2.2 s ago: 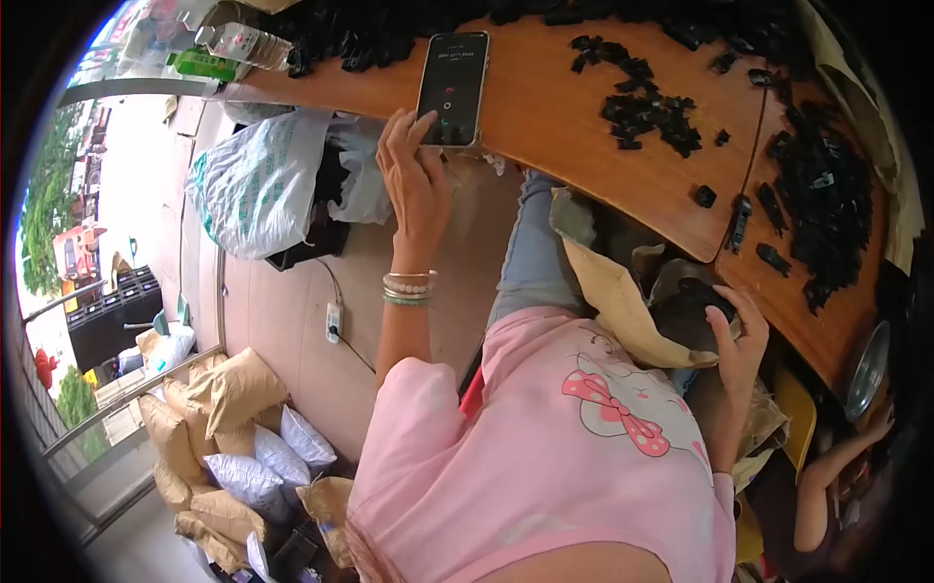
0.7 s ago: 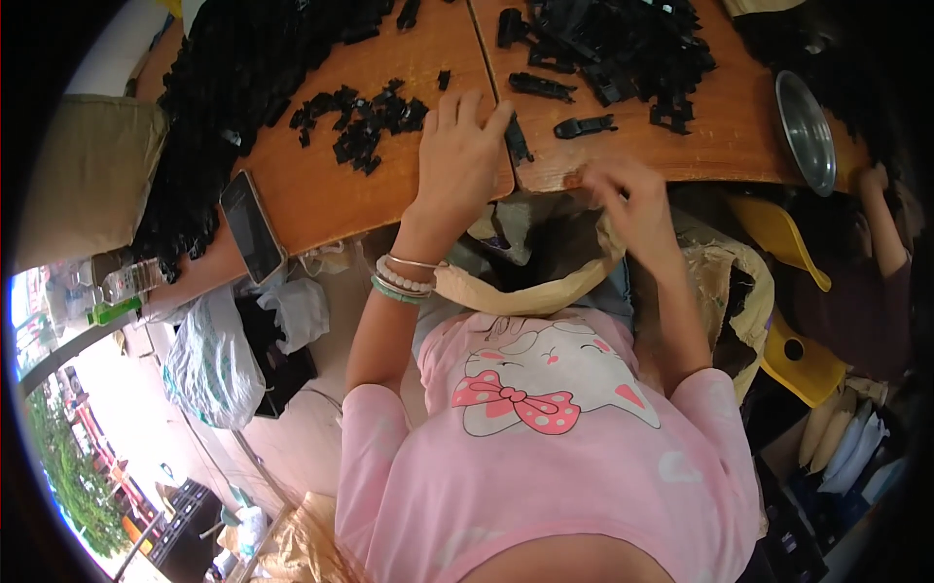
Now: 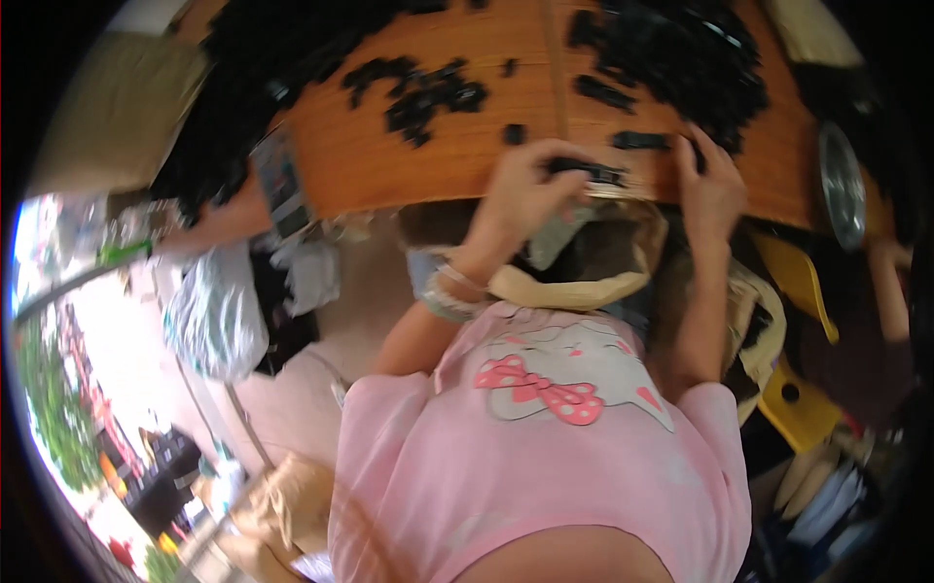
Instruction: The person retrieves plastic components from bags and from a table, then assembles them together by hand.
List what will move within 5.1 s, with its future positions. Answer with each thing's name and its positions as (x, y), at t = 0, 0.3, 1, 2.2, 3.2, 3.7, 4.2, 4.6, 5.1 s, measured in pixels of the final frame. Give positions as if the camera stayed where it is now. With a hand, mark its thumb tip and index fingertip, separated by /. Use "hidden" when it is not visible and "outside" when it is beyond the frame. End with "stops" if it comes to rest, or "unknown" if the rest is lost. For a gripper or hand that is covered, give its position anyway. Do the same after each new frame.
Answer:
long black plastic lever: (639, 140) (639, 140) (639, 140) (607, 108) (565, 175) (608, 230) hidden hidden hidden
long black plastic lever: (604, 93) (604, 93) (604, 93) (604, 93) (604, 93) (604, 93) (622, 165) (626, 184) (600, 189)
black plastic buckle frame: (698, 153) (683, 156) (636, 202) hidden hidden hidden hidden hidden hidden
black plastic buckle frame: hidden hidden hidden (632, 72) (609, 185) (630, 236) hidden hidden hidden
black plastic buckle frame: hidden hidden (724, 150) (724, 150) (724, 150) (724, 150) (703, 155) (658, 200) (642, 210)
left hand: (585, 179)/(588, 165) (578, 190)/(586, 177) (584, 173)/(583, 155) (584, 125)/(593, 104) (593, 176)/(587, 192) (618, 147)/(603, 153) (614, 170)/(612, 145) (604, 164)/(606, 157) (632, 207)/(632, 206)
right hand: (682, 141)/(692, 126) (690, 162)/(693, 147) (614, 205)/(616, 171) (627, 83)/(629, 74) (587, 202)/(594, 166) (616, 250)/(618, 221) (703, 175)/(707, 163) (633, 208)/(646, 178) (624, 217)/(632, 186)

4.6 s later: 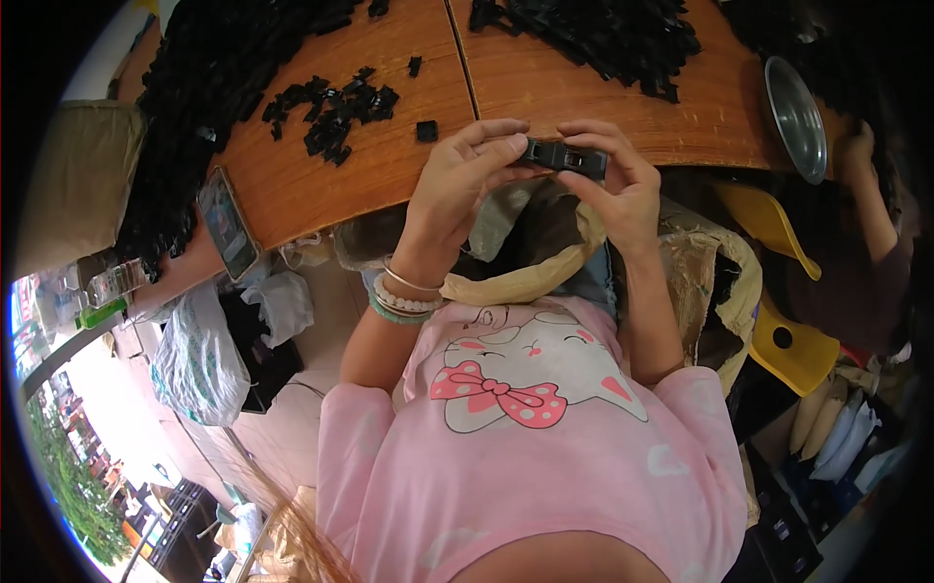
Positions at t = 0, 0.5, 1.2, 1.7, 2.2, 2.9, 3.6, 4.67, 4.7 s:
long black plastic lever: (544, 153) (500, 164) (534, 235) hidden hidden hidden hidden hidden hidden
black plastic buckle frame: (584, 162) (562, 175) (573, 213) hidden hidden hidden hidden hidden hidden
long black plastic lever: hidden hidden hidden hidden outside (406, 51) (523, 90) (460, 121) (461, 121)
left hand: (519, 138)/(525, 130) (554, 175)/(557, 175) (478, 98)/(486, 125) (460, 105)/(472, 129) (387, 13)/(384, 14) (407, 25)/(412, 31) (426, 131)/(430, 109) (440, 142)/(440, 121) (441, 143)/(441, 122)
right hand: (563, 176)/(568, 142) (551, 188)/(550, 153) (583, 226)/(566, 203) (565, 224)/(555, 214) (509, 68)/(508, 62) (427, 38)/(382, 13) (515, 98)/(514, 75) (473, 129)/(461, 106) (471, 129)/(462, 108)

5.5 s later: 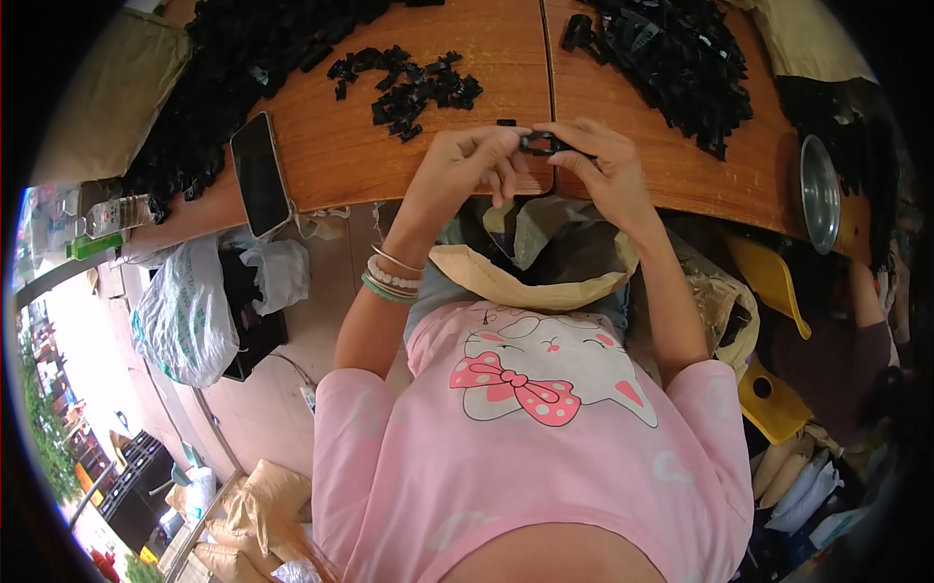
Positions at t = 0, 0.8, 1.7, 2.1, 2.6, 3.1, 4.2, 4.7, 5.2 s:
long black plastic lever: (552, 143) (503, 138) (499, 171) (557, 208) hidden hidden hidden hidden hidden
black plastic buckle frame: hidden outside (556, 177) (602, 222) hidden hidden hidden hidden hidden
handful of black plastic parts: hidden hidden hidden hidden hidden hidden hidden (670, 333) (793, 362)
brown paper sack with purple label: (715, 306) (715, 306) (715, 306) (715, 306) (715, 306) (699, 348) (671, 322) (682, 332) (712, 318)
left hand: (520, 141)/(530, 158) (485, 147)/(489, 166) (520, 162)/(529, 182) (578, 221)/(578, 224) (562, 299)/(542, 294) (699, 402)/(703, 400) (704, 292)/(696, 281) (689, 348)/(683, 334) (764, 426)/(799, 414)
right hand: (553, 159)/(537, 131) outside (532, 192)/(524, 154) (582, 233)/(581, 194) (602, 272)/(604, 260) (662, 360)/(666, 358) (681, 316)/(686, 311) (704, 352)/(703, 338) (773, 407)/(794, 372)

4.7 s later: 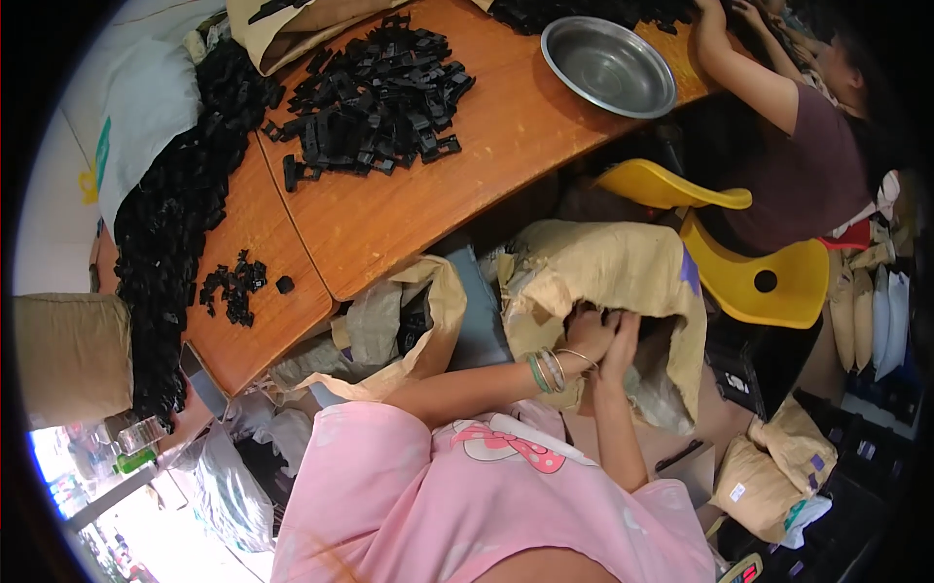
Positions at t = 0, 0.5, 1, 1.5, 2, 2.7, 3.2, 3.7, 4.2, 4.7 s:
handful of black plastic parts: (601, 313) (653, 274) (274, 185) (282, 196) stops
long black plastic lever: hidden hidden hidden (323, 229) (323, 229) (333, 200) (331, 209) (323, 280) (313, 285) (313, 288)
small black plastic clip: hidden hidden hidden hidden hidden (258, 314) (301, 290) (314, 294) stops
brown paper sack with purple label: (606, 306) (487, 316) stops
left hand: (615, 318)/(607, 308) (636, 387)/(655, 349) (282, 190)/(269, 180) (252, 199)/(248, 179) (266, 238)/(265, 232) (267, 309)/(253, 312) (310, 290)/(296, 289) (321, 300)/(311, 284) stops
right hand: (631, 312)/(628, 296) (646, 352)/(655, 285) (277, 172)/(264, 169) (418, 60)/(422, 51) (492, 94)/(486, 81) (328, 202)/(332, 180) (341, 205)/(327, 185) (332, 288)/(319, 269) (328, 287)/(319, 272) (327, 295)/(315, 276)

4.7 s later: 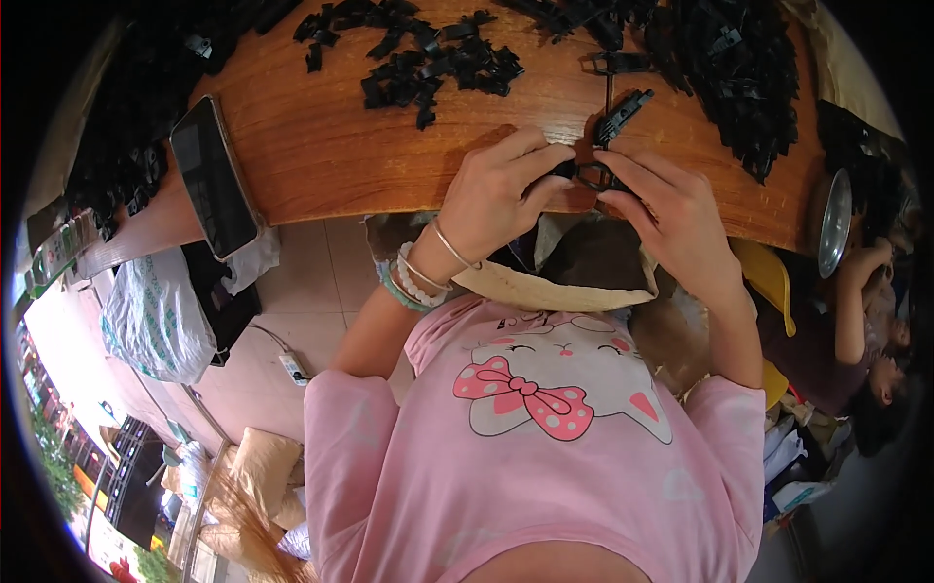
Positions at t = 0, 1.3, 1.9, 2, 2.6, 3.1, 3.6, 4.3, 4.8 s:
long black plastic lever: (601, 176) (619, 243) (689, 175) (692, 176) (723, 191) stops
long black plastic lever: (622, 117) (622, 117) (622, 117) (622, 117) (626, 143) (624, 151) (609, 157) (602, 157) (596, 161)
small black plastic clip: (560, 171) (585, 215) hidden hidden hidden hidden hidden hidden hidden
small black plastic clip: hidden hidden (484, 80) (484, 80) (549, 142) (556, 146) (558, 148) (560, 150) (566, 153)
left hand: (558, 182)/(568, 153) (598, 229)/(590, 246) (484, 90)/(486, 75) (483, 91)/(483, 77) (541, 159)/(541, 133) (552, 166)/(560, 129) (550, 165)/(562, 134) (550, 164)/(563, 135) (559, 164)/(572, 133)
right hand: (608, 198)/(602, 158) (605, 234)/(597, 194) (670, 159)/(677, 134) (652, 137)/(649, 108) (625, 158)/(629, 120) (620, 157)/(626, 131) (611, 172)/(616, 136) (607, 175)/(606, 137) (602, 181)/(606, 147)

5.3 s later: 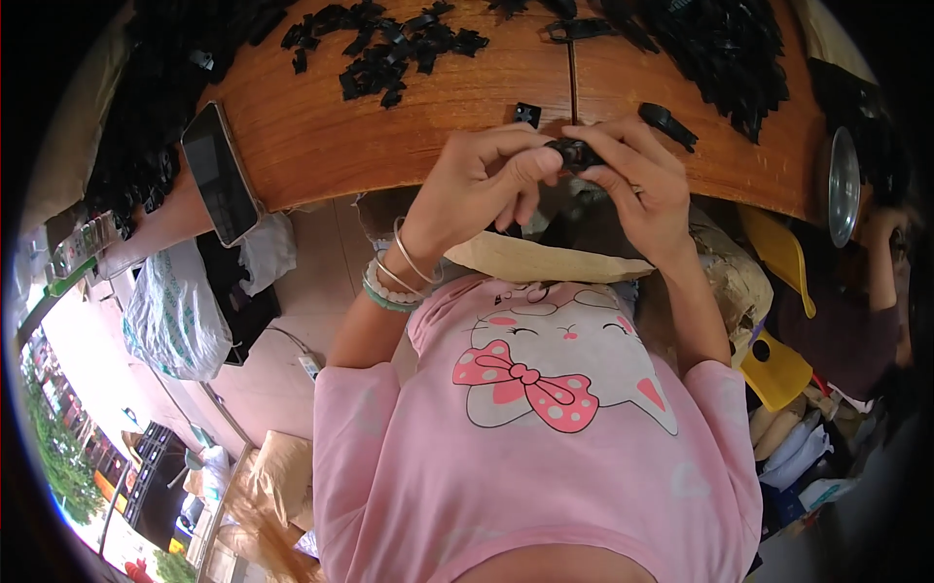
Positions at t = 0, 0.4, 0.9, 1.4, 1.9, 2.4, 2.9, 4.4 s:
long black plastic lever: (576, 154) (602, 144) hidden hidden hidden hidden hidden (615, 128)
long black plastic lever: (579, 29) (579, 29) (566, 36) (611, 106) (561, 122) (552, 109) (583, 141) hidden
small black plastic clip: hidden hidden (475, 90) (524, 116) (526, 120) (525, 105) (545, 129) hidden
left hand: (551, 164)/(550, 168) (534, 126)/(524, 121) (474, 93)/(472, 75) (527, 133)/(531, 106) (523, 136)/(533, 107) (520, 120)/(529, 92) (526, 122)/(518, 108) (455, 67)/(443, 62)
right hand: (587, 165)/(574, 123) (605, 179)/(600, 142) (580, 43)/(562, 13) (594, 121)/(589, 84) (565, 137)/(566, 110) (560, 120)/(564, 107) (580, 153)/(572, 121) (615, 34)/(610, 5)

